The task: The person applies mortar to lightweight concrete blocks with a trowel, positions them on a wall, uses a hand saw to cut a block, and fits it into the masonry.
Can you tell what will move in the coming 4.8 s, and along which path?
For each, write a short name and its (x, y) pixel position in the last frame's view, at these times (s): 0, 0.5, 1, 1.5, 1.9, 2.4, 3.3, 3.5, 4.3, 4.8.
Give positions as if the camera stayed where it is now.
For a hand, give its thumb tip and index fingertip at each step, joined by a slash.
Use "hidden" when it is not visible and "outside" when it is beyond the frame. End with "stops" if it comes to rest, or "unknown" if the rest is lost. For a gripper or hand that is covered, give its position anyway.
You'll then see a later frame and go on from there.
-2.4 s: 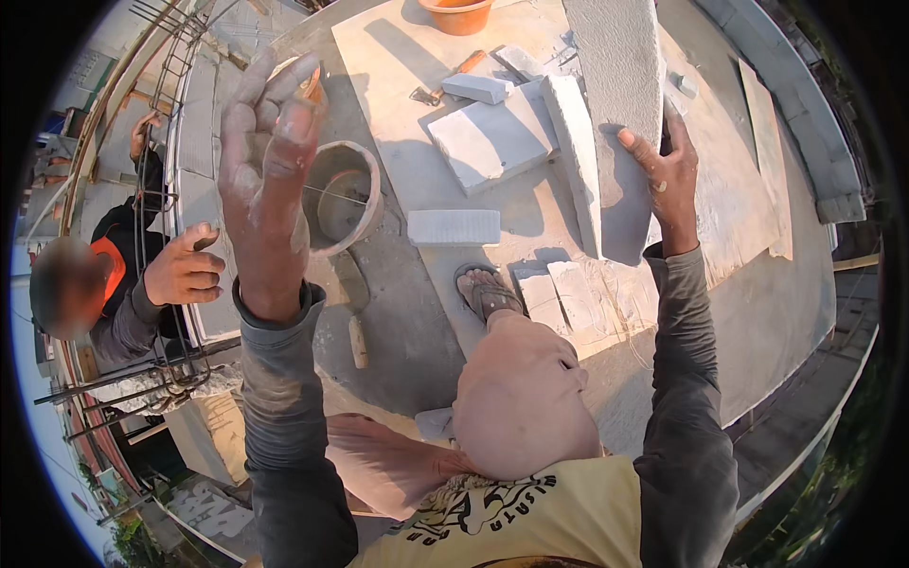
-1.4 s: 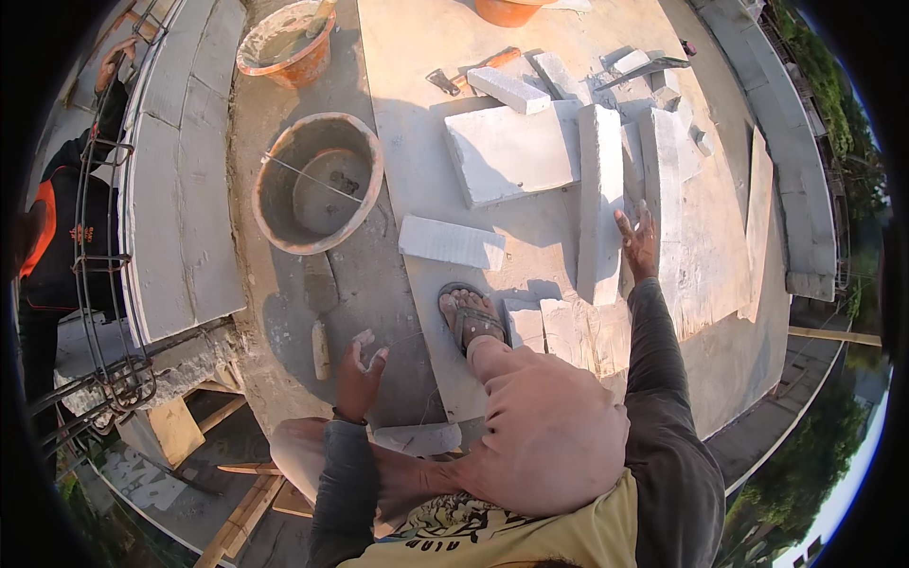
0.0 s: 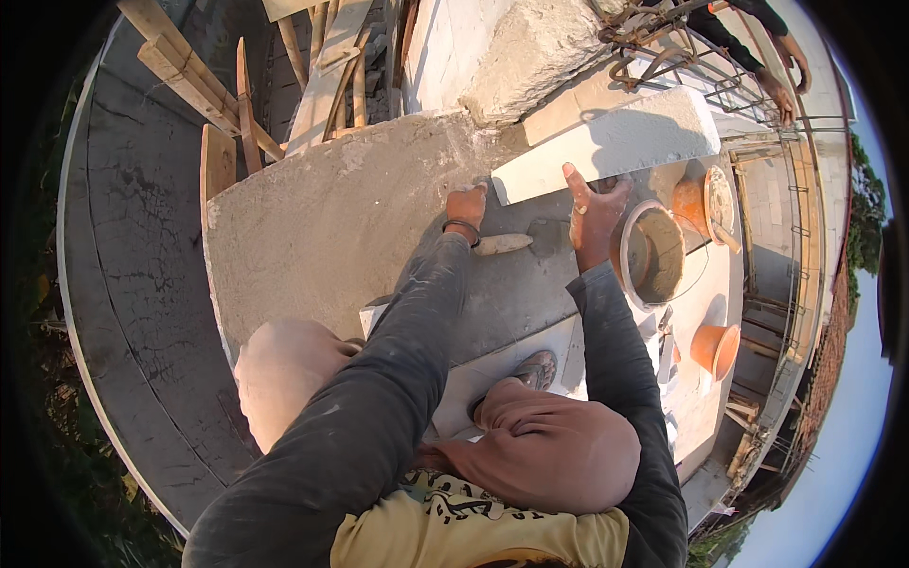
long narrow white concrete block: (604, 146) (605, 136) (593, 139) (596, 141) (602, 134) (596, 143) (602, 154) (602, 157) (553, 118) (531, 108)
left hand: (483, 186)/(481, 192) (482, 181)/(477, 190) (471, 176)/(465, 183) (487, 158)/(474, 156) (554, 156)/(548, 126) (493, 161)/(484, 155) (520, 165)/(511, 161) (514, 156)/(505, 152) (543, 172)/(518, 116) (536, 168)/(513, 118)
right hand: (568, 168)/(610, 168) (573, 150)/(606, 148) (557, 155)/(598, 154) (555, 166)/(590, 163) (548, 168)/(589, 163) (554, 166)/(595, 158) (552, 171)/(604, 164) (553, 174)/(596, 167) (554, 215)/(583, 183) (587, 219)/(577, 207)

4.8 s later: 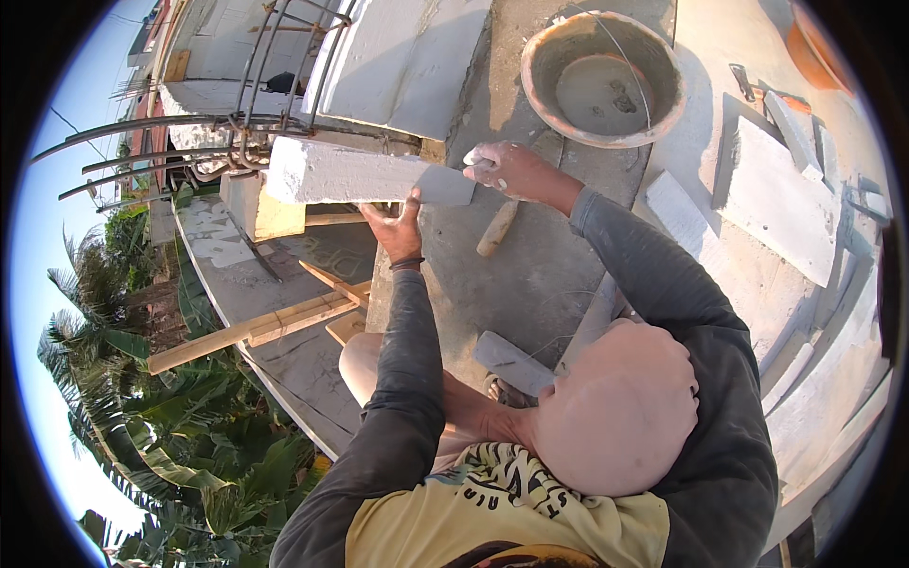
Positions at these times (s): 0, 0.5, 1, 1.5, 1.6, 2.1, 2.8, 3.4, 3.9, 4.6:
long narrow white concrete block: (366, 175) (352, 190) (354, 184) (512, 73) (613, 85) (790, 234) (783, 212) (791, 204) (801, 204) (809, 231)
left hand: (417, 191)/(374, 189) (409, 205)/(371, 200) (408, 194)/(377, 190) (511, 129)/(474, 97) (583, 150)/(548, 103) (759, 250)/(743, 183) (780, 214)/(771, 179) (767, 207)/(771, 178) (775, 219)/(783, 188) unknown
right hand: (470, 175)/(472, 164) (413, 175)/(417, 164) (418, 169)/(426, 163) (554, 163)/(560, 139) (603, 168)/(610, 163) (740, 275)/(734, 253) (775, 236)/(762, 223) (878, 213)/(875, 213) (867, 224)/(865, 234) unknown

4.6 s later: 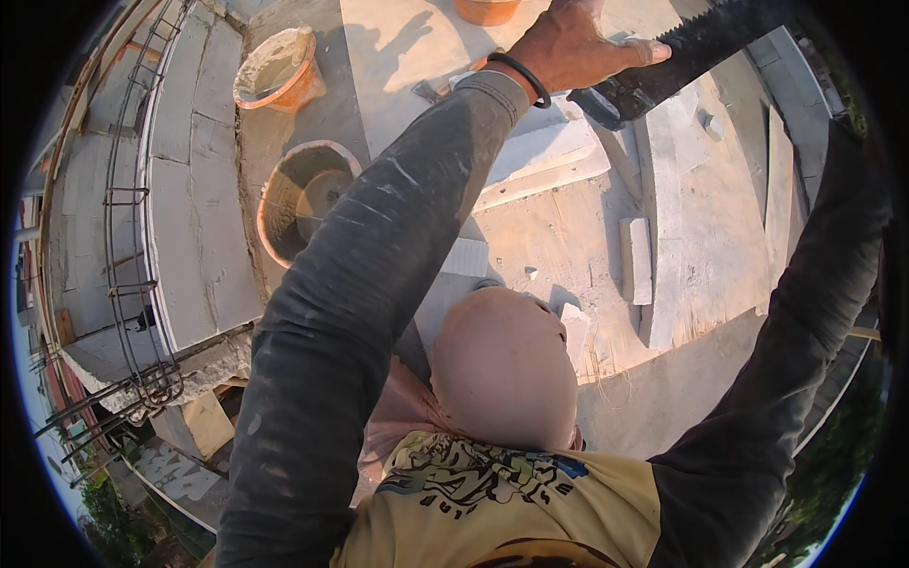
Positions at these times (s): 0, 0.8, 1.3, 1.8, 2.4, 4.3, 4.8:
long narrow white concrete block: (528, 153) (528, 153) (486, 173) (487, 169) (486, 172) (484, 169) (480, 151)
hand saw: (679, 57) (546, 155) (514, 185) (517, 184) (520, 187) (536, 212) (504, 144)
left hand: (660, 53)/(640, 8) (435, 26)/(459, 27) (490, 193)/(469, 140) (483, 192)/(472, 148) (481, 194)/(472, 152) (481, 186)/(474, 148) (485, 178)/(468, 135)
right hand: (764, 48)/(768, 45) (590, 260)/(605, 219) (547, 272)/(563, 252) (550, 273)/(561, 256) (558, 281)/(564, 266) (571, 308)/(581, 288) (543, 219)/(550, 203)

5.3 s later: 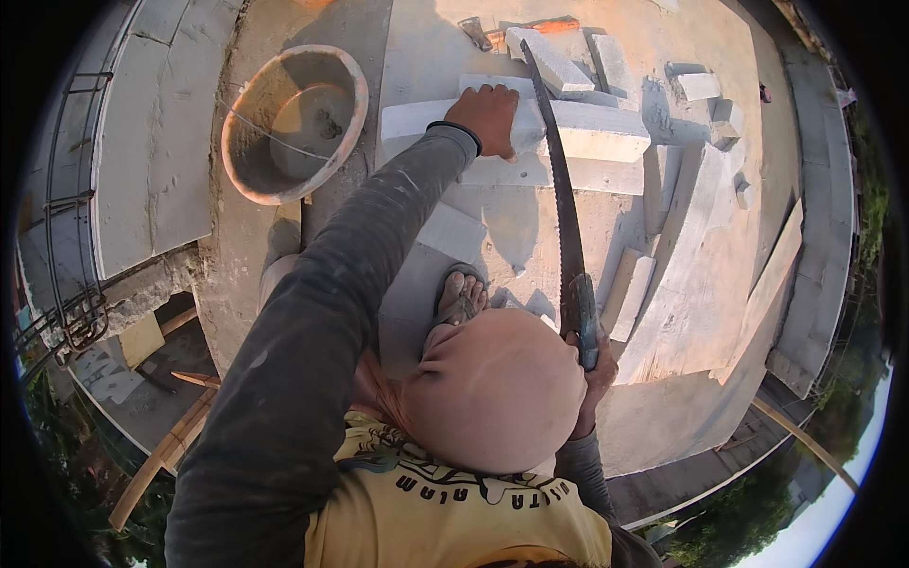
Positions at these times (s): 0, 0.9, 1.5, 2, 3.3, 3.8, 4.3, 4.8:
hand saw: (565, 206) (556, 160) (563, 150) (557, 134) (548, 154) (549, 160) (552, 130) (550, 135)
left hand: (506, 160)/(507, 100) (501, 150)/(515, 109) (507, 146)/(521, 109) (508, 148)/(520, 105) (497, 144)/(501, 92) (501, 137)/(513, 91) (494, 135)/(507, 95) (502, 136)/(510, 100)
right hand: (571, 323)/(591, 301) (565, 262)/(578, 248) (575, 259)/(588, 240) (570, 237)/(580, 229) (553, 266)/(575, 247) (569, 263)/(590, 241) (570, 248)/(577, 222) (579, 247)/(586, 225)

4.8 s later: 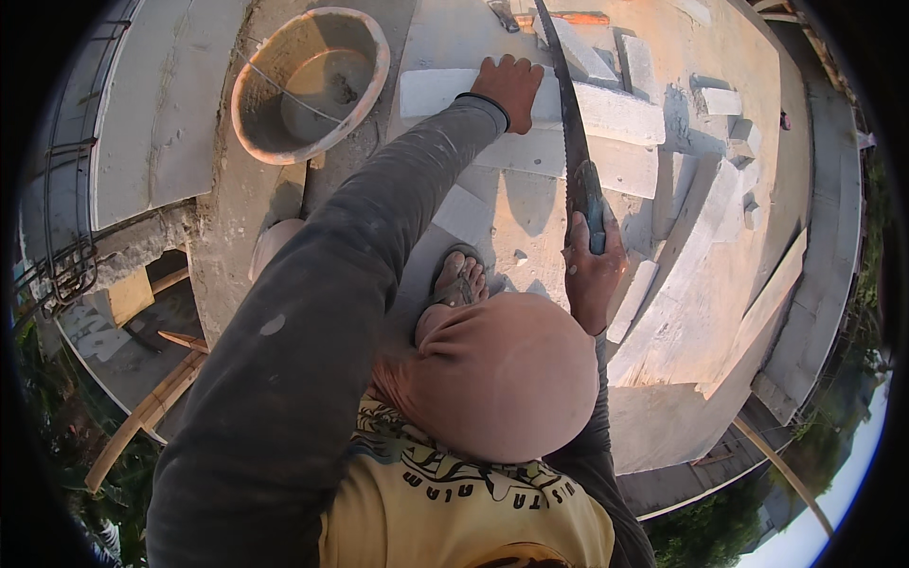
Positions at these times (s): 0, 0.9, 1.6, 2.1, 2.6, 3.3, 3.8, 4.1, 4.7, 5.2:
long narrow white concrete block: (531, 102) (539, 101) (537, 97) (533, 101) (533, 101) (537, 114) (547, 98) (550, 97) (537, 94) (531, 89)
hand saw: (574, 128) (590, 180) (579, 122) (586, 176) (580, 151) (579, 157) (581, 136) (585, 122) (584, 159) (585, 164)
left hand: (523, 122)/(536, 88) (526, 113)/(538, 81) (524, 111)/(537, 77) (522, 115)/(533, 81) (524, 118)/(537, 83) (525, 121)/(539, 93) (539, 127)/(537, 78) (541, 124)/(542, 73) (539, 121)/(533, 73) (534, 112)/(530, 62)
right hand: (588, 244)/(598, 224) (589, 281)/(608, 263) (588, 243)/(607, 223) (592, 286)/(609, 266) (592, 269)/(600, 253) (579, 268)/(594, 256) (583, 247)/(598, 235) (585, 218)/(604, 206) (594, 266)/(607, 249) (600, 270)/(608, 263)

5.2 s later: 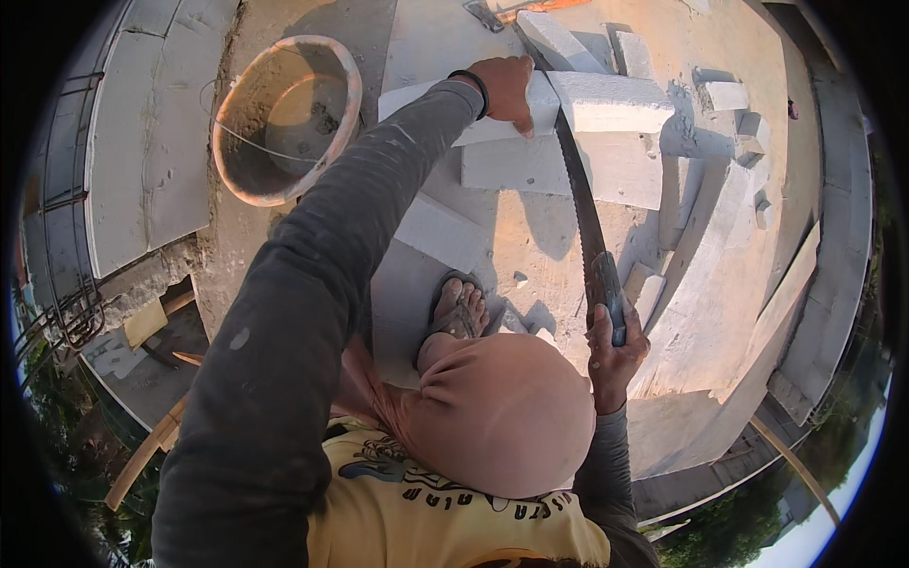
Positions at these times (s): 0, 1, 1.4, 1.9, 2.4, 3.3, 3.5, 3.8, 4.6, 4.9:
long narrow white concrete block: (518, 105) (518, 110) (481, 105) (485, 115) (445, 130) (441, 143) (441, 141) (446, 138) (464, 137) (438, 123)
hand saw: (579, 185) (566, 145) (591, 160) (610, 112) (557, 138) (525, 170) (524, 188) (525, 179) (528, 159) (538, 148)
left hand: (523, 130)/(516, 75) (527, 137)/(527, 81) (499, 132)/(489, 63) (479, 149)/(480, 78) (483, 160)/(493, 101) (462, 170)/(477, 122) (459, 171)/(476, 118) (454, 170)/(473, 116) (453, 167)/(465, 106) (448, 171)/(426, 87)
right hand: (597, 299)/(607, 289) (578, 246)/(591, 227) (586, 307)/(608, 292) (598, 217)/(625, 196) (549, 259)/(575, 237) (514, 286)/(543, 263) (516, 272)/(542, 246) (515, 257)/(539, 229) (541, 236)/(544, 225) (556, 230)/(586, 210)

